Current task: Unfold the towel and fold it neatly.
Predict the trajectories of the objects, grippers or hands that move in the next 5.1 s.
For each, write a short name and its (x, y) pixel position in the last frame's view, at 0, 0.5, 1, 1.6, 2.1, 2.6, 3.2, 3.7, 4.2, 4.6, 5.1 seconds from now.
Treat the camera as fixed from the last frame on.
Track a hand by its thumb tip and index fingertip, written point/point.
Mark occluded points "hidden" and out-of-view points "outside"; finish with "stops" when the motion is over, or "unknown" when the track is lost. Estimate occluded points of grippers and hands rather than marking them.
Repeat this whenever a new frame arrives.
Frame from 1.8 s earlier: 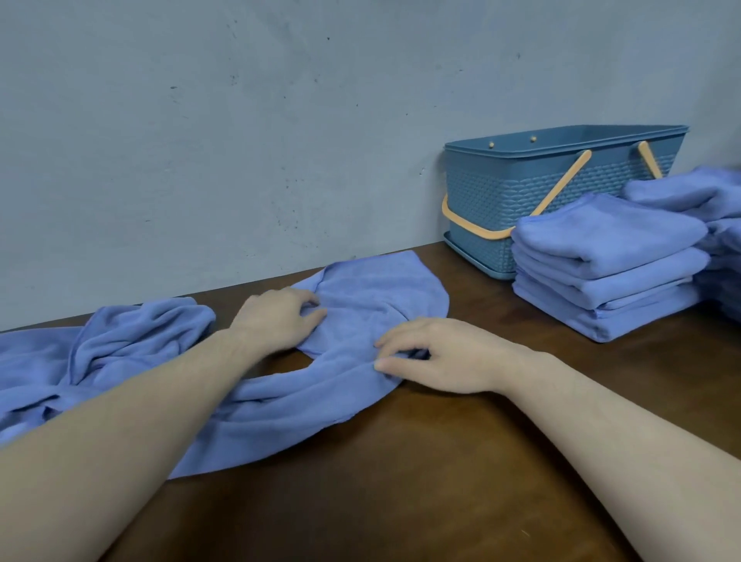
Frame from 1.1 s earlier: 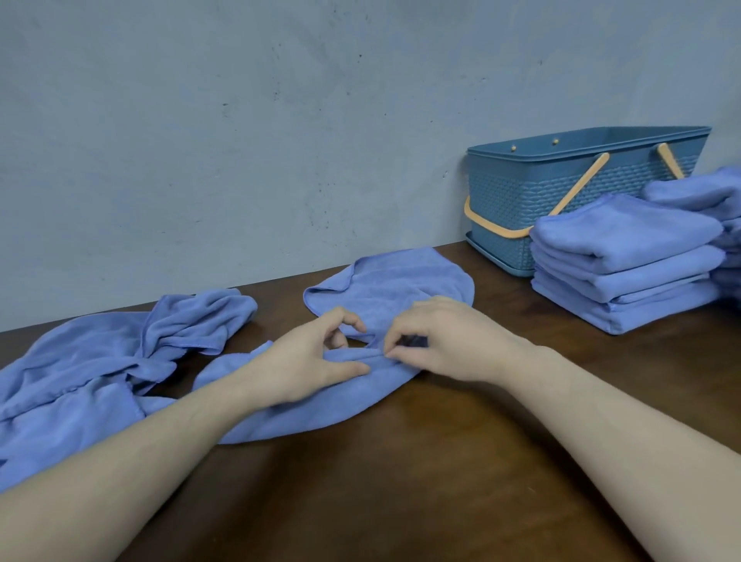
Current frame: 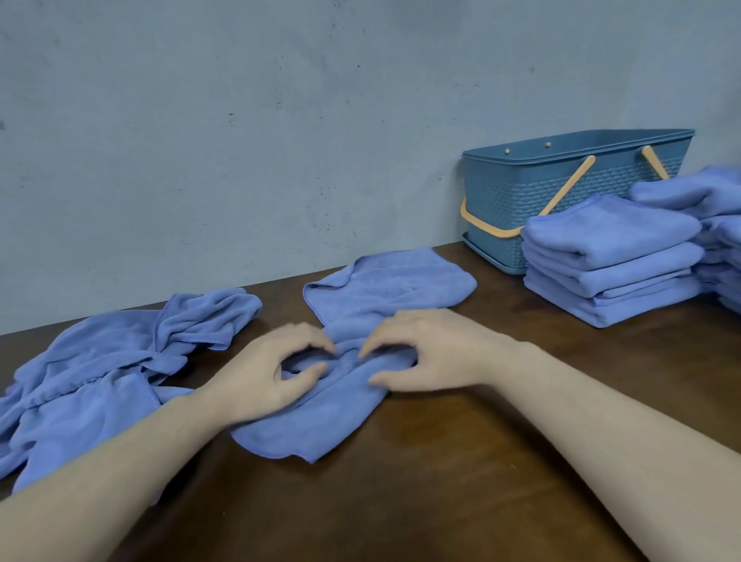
blue towel with Yoga Fitness print: (359, 342) (364, 342) (384, 369) (378, 343) (400, 382) (397, 412) (409, 404) (407, 410) (410, 389) (417, 378) (417, 366)
left hand: (325, 364)/(335, 356) (335, 359)/(310, 383) (365, 347)/(359, 360) (363, 369)/(356, 341) (359, 419)/(361, 401) (340, 324)/(332, 343) (353, 311)/(357, 323) (345, 354)/(346, 337) (316, 293)/(318, 298) (328, 292)/(325, 295) (318, 282)/(317, 272)
right hand: (381, 370)/(367, 354) (385, 335)/(382, 346) (409, 341)/(408, 334) (419, 331)/(417, 340) (469, 336)/(485, 356) (486, 361)/(475, 340) (449, 312)/(478, 321) (479, 303)/(485, 317) (495, 299)/(473, 291) (476, 273)/(465, 276) (479, 258)/(479, 268)

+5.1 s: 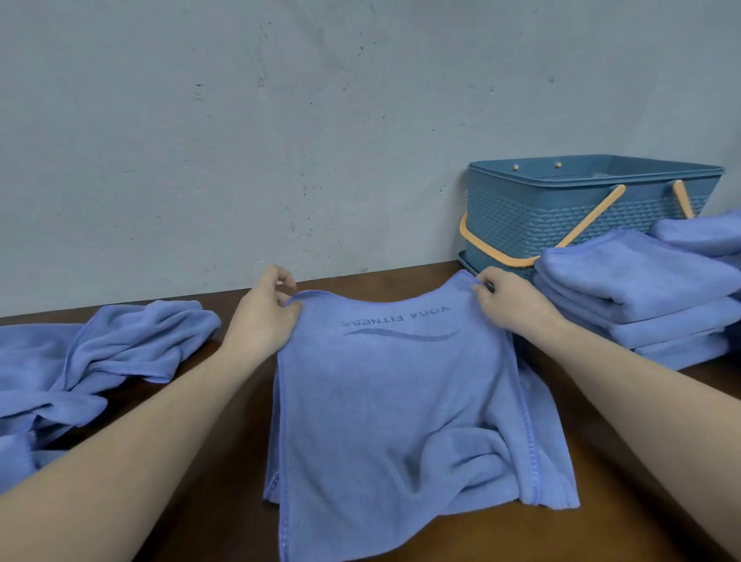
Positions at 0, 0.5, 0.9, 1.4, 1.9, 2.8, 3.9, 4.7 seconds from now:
blue towel with Yoga Fitness print: (405, 411) (401, 400) (409, 421) (411, 413) (409, 419) (435, 479) (437, 475) (446, 526)
left hand: (293, 301)/(293, 290) (302, 340)/(272, 378) (323, 459)/(274, 529) (319, 477)/(314, 499) (259, 420)/(266, 431) (263, 525)/(310, 540) outside (221, 543)/outside
right hand: (482, 287)/(483, 298) (487, 317)/(502, 324) (515, 392)/(571, 447) (538, 422)/(561, 462) (577, 380)/(608, 434) (625, 468)/(615, 475) (647, 538)/(651, 558) outside/(639, 553)

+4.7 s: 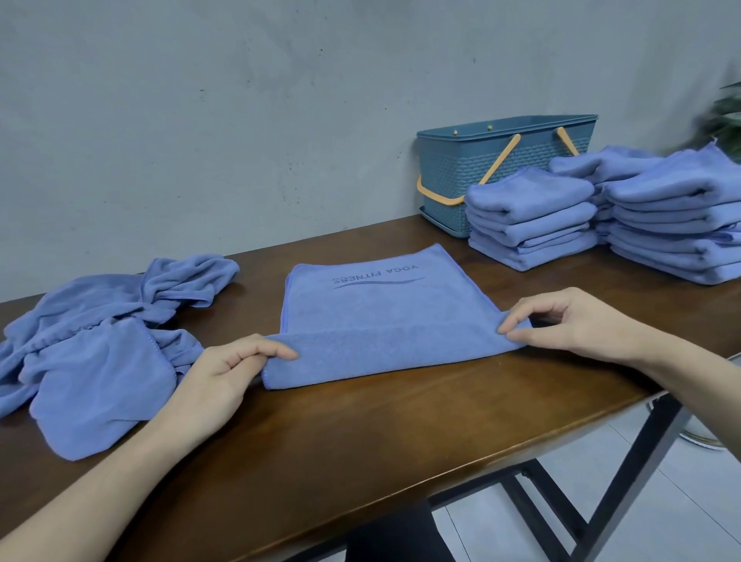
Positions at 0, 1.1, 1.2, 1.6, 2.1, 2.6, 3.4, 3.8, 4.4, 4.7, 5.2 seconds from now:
blue towel with Yoga Fitness print: (388, 319) (375, 303) (375, 306) (372, 305) (372, 307) (372, 302) (334, 301) (334, 299) (318, 306) (320, 304) (334, 301)
left hand: (267, 352)/(295, 359) (285, 289)/(304, 273) (285, 293)/(302, 284) (275, 291)/(288, 270) (288, 301)/(284, 298) (319, 303)/(304, 317) (313, 239)/(317, 229) (328, 272)/(324, 258) (293, 304)/(279, 287) (307, 313)/(288, 276) (307, 299)/(345, 269)
right hand: (507, 331)/(497, 328) (436, 253)/(418, 247) (435, 262)/(417, 259) (440, 253)/(421, 253) (439, 263)/(446, 258) (442, 283)/(471, 288) (342, 277)/(349, 239) (339, 269)/(336, 260) (352, 297)/(355, 302) (354, 296)/(354, 302) (359, 287)/(367, 226)

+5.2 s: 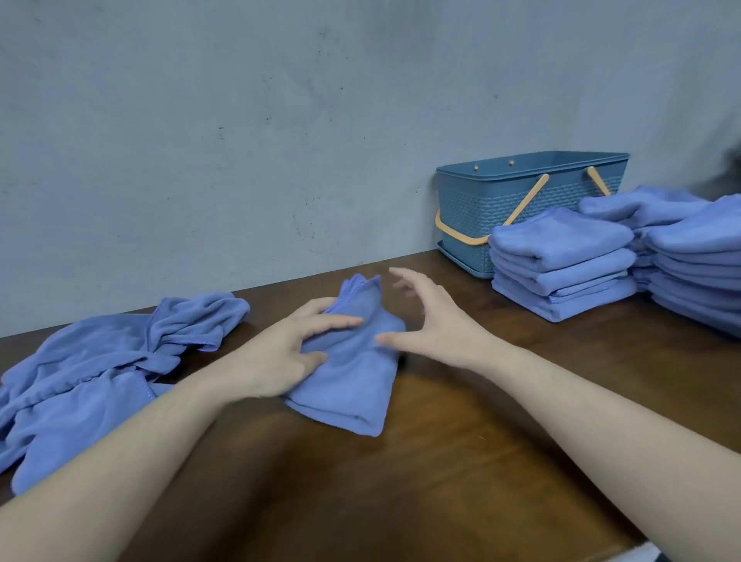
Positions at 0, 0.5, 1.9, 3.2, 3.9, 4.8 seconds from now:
blue towel with Yoga Fitness print: (351, 362) (414, 341) (528, 246) (568, 227) stops
blue towel with Fitness print: (162, 328) (162, 328) (162, 328) (147, 345) (250, 361) (345, 341)
left hand: (320, 354)/(363, 322) (386, 311)/(396, 236) (489, 223)/(481, 217) (192, 337)/(193, 332) (338, 326)/(325, 313) (326, 330)/(335, 320)
right hand: (378, 341)/(387, 273) (440, 285)/(434, 273) (566, 206)/(554, 190) (339, 337)/(327, 330) (345, 332)/(350, 331) (342, 342)/(331, 303)

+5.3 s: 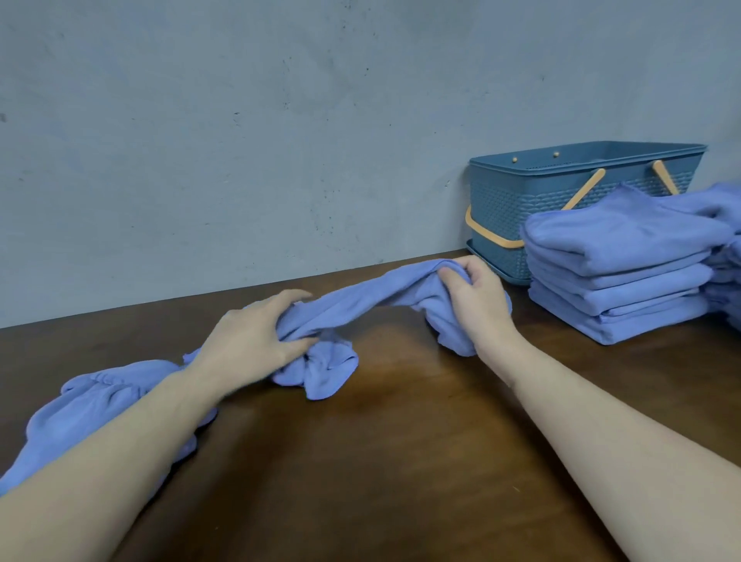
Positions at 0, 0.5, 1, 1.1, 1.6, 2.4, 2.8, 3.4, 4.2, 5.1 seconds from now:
blue towel with Fitness print: (370, 295) (386, 321) (436, 324) (430, 328) (363, 363) (369, 345) (365, 327) (402, 340) (394, 334) (327, 396)
crumpled blue towel: (220, 371) (220, 371) (207, 348) (200, 350) (206, 353) stops
left hand: (312, 336)/(317, 306) (362, 295)/(355, 269) (347, 324)/(340, 328) (340, 319)/(334, 343) (348, 311)/(350, 312) (304, 337)/(283, 350) (290, 290)/(286, 289) (317, 279)/(310, 258) (362, 340)/(384, 327) (300, 456)/(266, 471)
right hand: (444, 271)/(438, 277) (370, 320)/(371, 285) (415, 283)/(426, 286) (408, 286)/(417, 292) (355, 302)/(340, 317) (408, 264)/(399, 275) (383, 288)/(389, 283) (409, 255)/(397, 245) (449, 344)/(464, 351) (397, 442)/(384, 425)

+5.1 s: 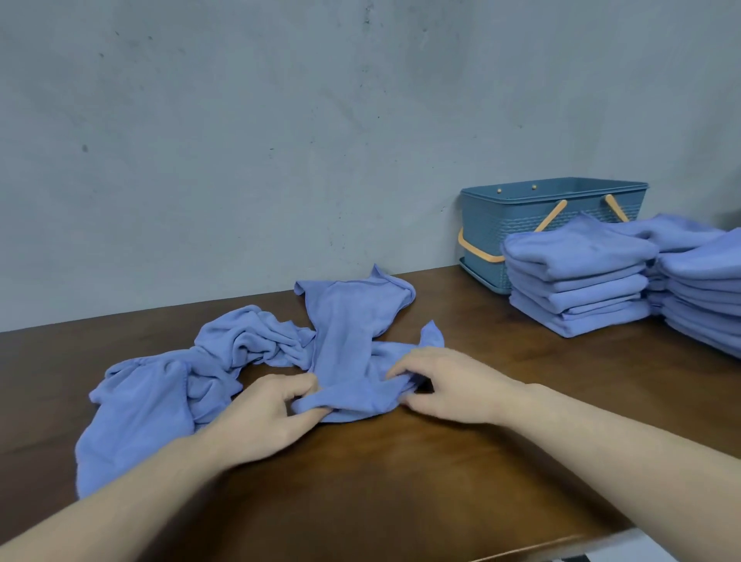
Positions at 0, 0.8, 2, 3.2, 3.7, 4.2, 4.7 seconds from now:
blue towel with Fitness print: (357, 348) (360, 367) (380, 369) (401, 382) (406, 385) (413, 386) (410, 370)
left hand: (330, 403)/(304, 416) (312, 356)/(302, 382) (353, 360)/(326, 375) (342, 335)/(329, 339) (354, 336)/(346, 340) (360, 339)/(335, 354) (355, 338)/(328, 351)
right hand: (402, 399)/(391, 388) (448, 425)/(444, 408) (417, 354)/(431, 364) (426, 320)/(419, 316) (430, 319)/(449, 325) (436, 287)/(453, 307) (456, 282)/(458, 288)

